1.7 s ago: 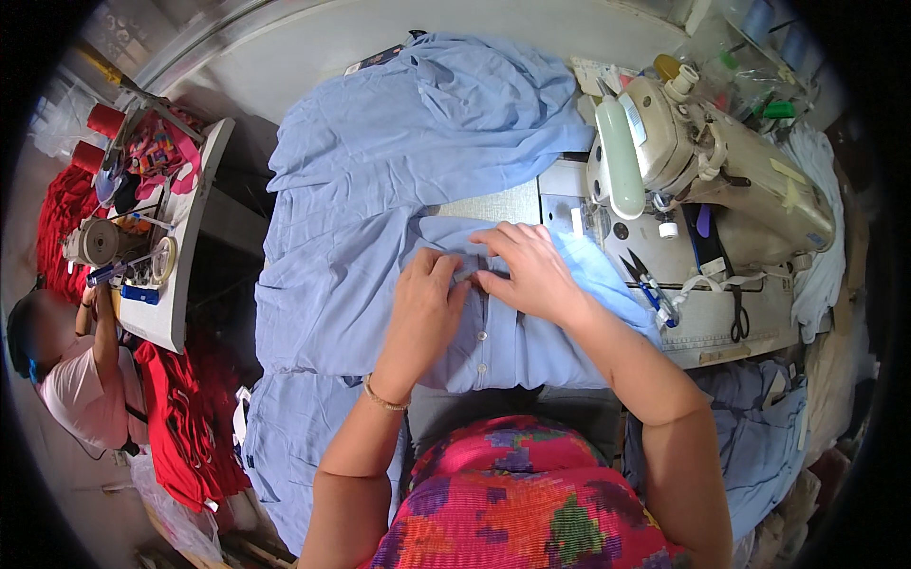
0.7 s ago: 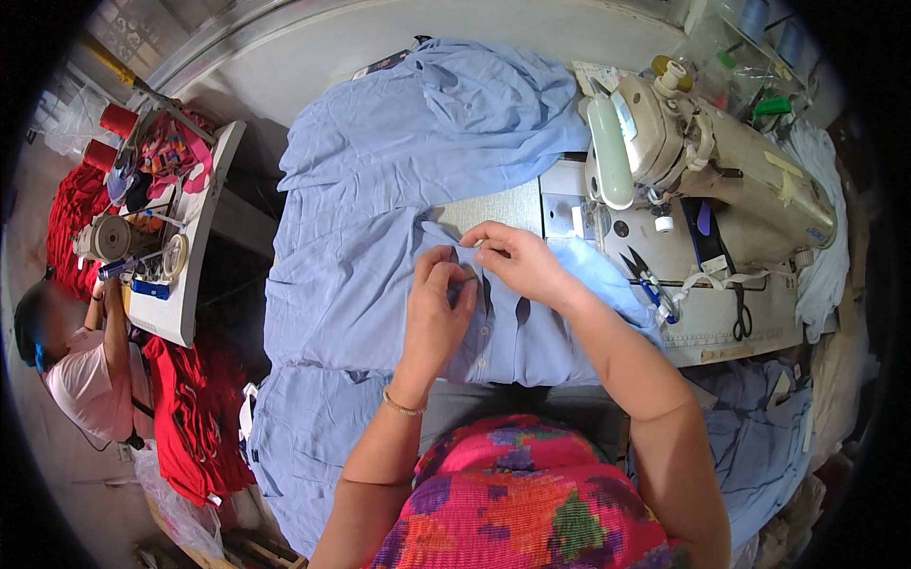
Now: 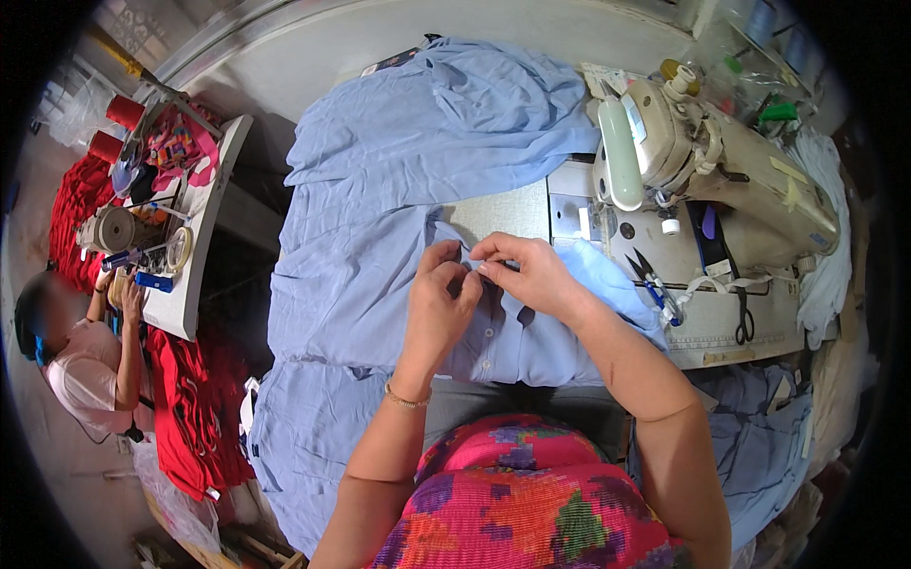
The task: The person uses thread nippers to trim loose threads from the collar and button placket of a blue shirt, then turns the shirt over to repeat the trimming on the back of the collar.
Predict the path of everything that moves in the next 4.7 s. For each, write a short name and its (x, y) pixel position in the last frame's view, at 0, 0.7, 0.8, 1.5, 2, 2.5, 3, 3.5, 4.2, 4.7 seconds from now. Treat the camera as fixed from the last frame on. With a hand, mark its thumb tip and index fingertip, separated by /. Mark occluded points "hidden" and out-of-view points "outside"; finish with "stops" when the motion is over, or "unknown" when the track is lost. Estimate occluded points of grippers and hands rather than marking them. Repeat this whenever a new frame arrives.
light blue button shirt: (458, 313) (442, 301) (441, 301) (462, 306) (468, 316) (470, 317) (465, 315) (460, 320) (471, 232) (442, 245)
small white tag: hidden (236, 289) (246, 288) (256, 246) (253, 267) hidden hidden hidden hidden hidden
left hand: (469, 280)/(465, 275) (232, 293)/(236, 290) (244, 290)/(250, 288) (254, 251)/(257, 246) (249, 266)/(255, 268) (266, 274)/(266, 263) (369, 321)/(345, 296) (317, 318)/(307, 311) (468, 145)/(463, 100) (259, 234)/(251, 229)
right hand: (487, 267)/(476, 255) (536, 223)/(523, 221) (542, 217)/(531, 215) (528, 240)/(516, 242) (512, 255)/(495, 259) (505, 247)/(490, 248) (531, 280)/(502, 237) (515, 332)/(506, 311) (544, 258)/(528, 222) (565, 275)/(536, 268)

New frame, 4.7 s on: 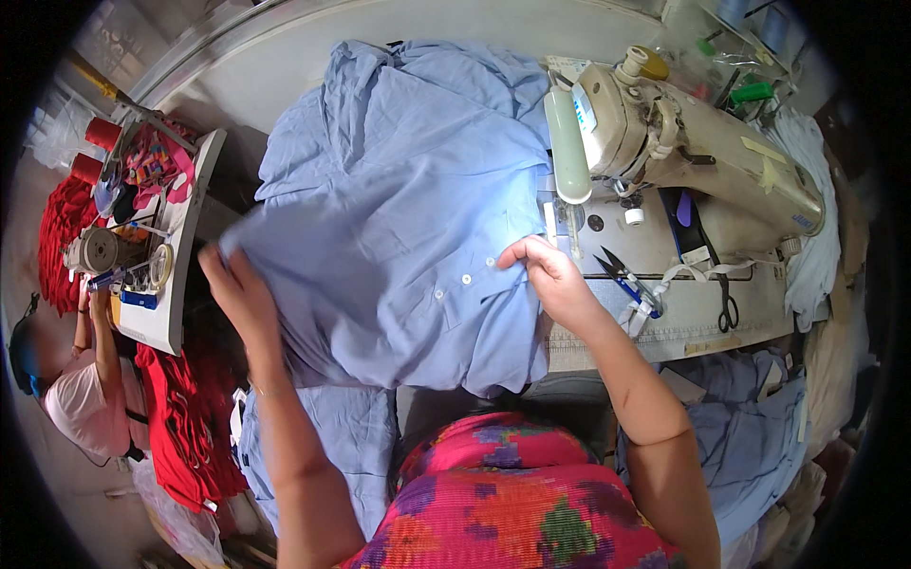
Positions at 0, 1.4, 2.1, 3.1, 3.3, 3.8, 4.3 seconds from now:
light blue button shirt: (406, 249) (410, 232) (406, 239) (402, 225) stops
thread nippers with blue handles: (626, 279) (626, 279) (585, 271) (526, 291) stops
left hand: (232, 248)/(225, 243) (528, 314)/(512, 278) (472, 275)/(486, 274) (491, 288)/(492, 296) (493, 288)/(498, 295) (496, 290)/(495, 301) (495, 289)/(490, 307)
right hand: (534, 272)/(503, 266) (487, 332)/(474, 289) (593, 285)/(583, 264) (539, 304)/(537, 284) (541, 305)/(538, 285) (543, 306)/(537, 286) (534, 302)/(531, 286)

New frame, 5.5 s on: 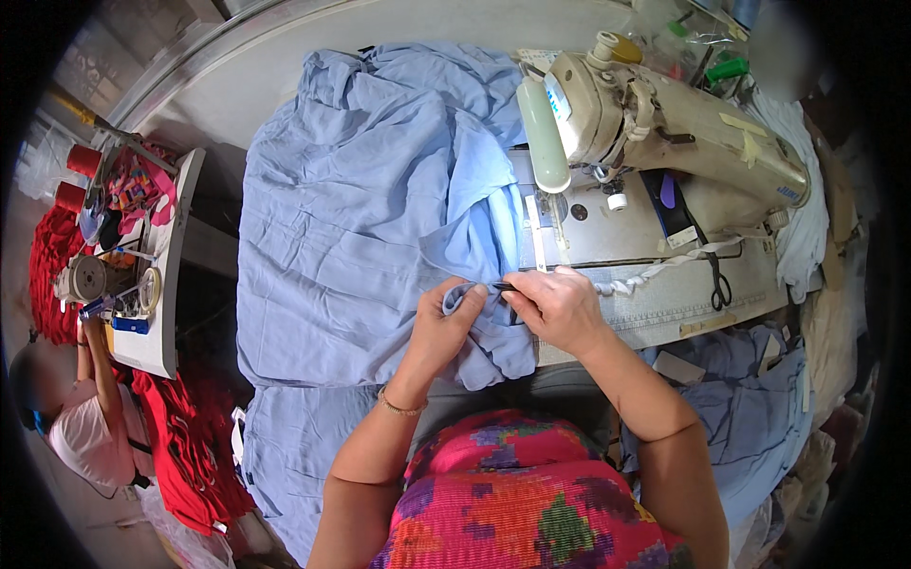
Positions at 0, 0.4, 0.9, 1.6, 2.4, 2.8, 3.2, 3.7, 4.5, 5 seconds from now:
thread nippers with blue handles: (505, 287) (505, 287) (502, 288) (512, 286) (507, 286) (514, 288) (502, 288) (486, 225) (510, 220) (502, 236)
left hand: (484, 291)/(477, 310) (484, 290)/(479, 307) (484, 292)/(483, 305) (485, 288)/(480, 307) (482, 291)/(482, 304) (483, 293)/(480, 309) (484, 293)/(481, 308) (467, 227)/(467, 237) (460, 227)/(464, 225) (441, 216)/(446, 218)
right hand: (510, 297)/(514, 285) (513, 299)/(517, 286) (504, 299)/(508, 285) (513, 296)/(518, 282) (514, 300)/(518, 284) (506, 302)/(509, 288) (503, 297)/(509, 286) (488, 235)/(499, 229) (501, 234)/(507, 214) (495, 248)/(499, 233)

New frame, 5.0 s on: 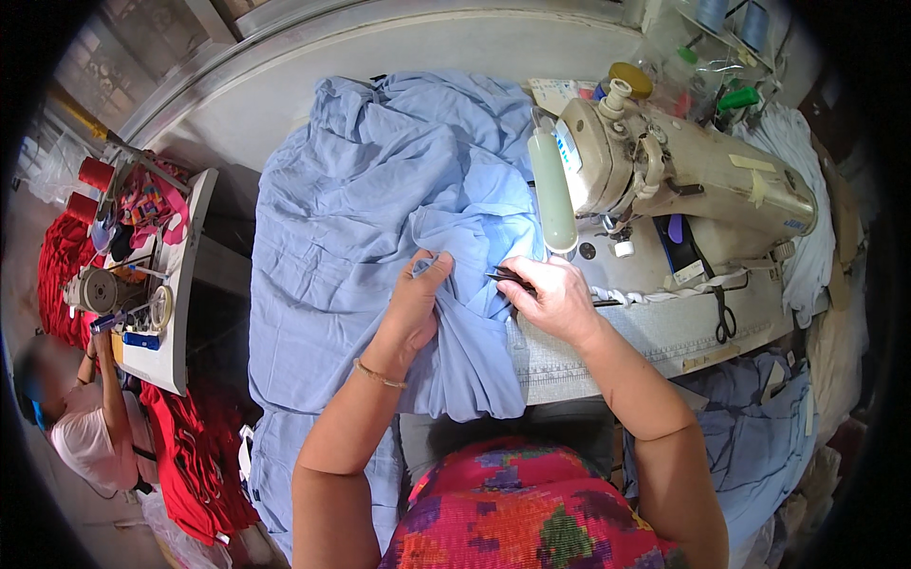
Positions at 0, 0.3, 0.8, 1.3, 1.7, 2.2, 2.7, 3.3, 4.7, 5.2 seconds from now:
left hand: (450, 255)/(456, 255) (452, 255)/(459, 255) (474, 269)/(467, 247) (474, 271)/(459, 246) (475, 271)/(460, 246) (476, 273)/(461, 245) stops

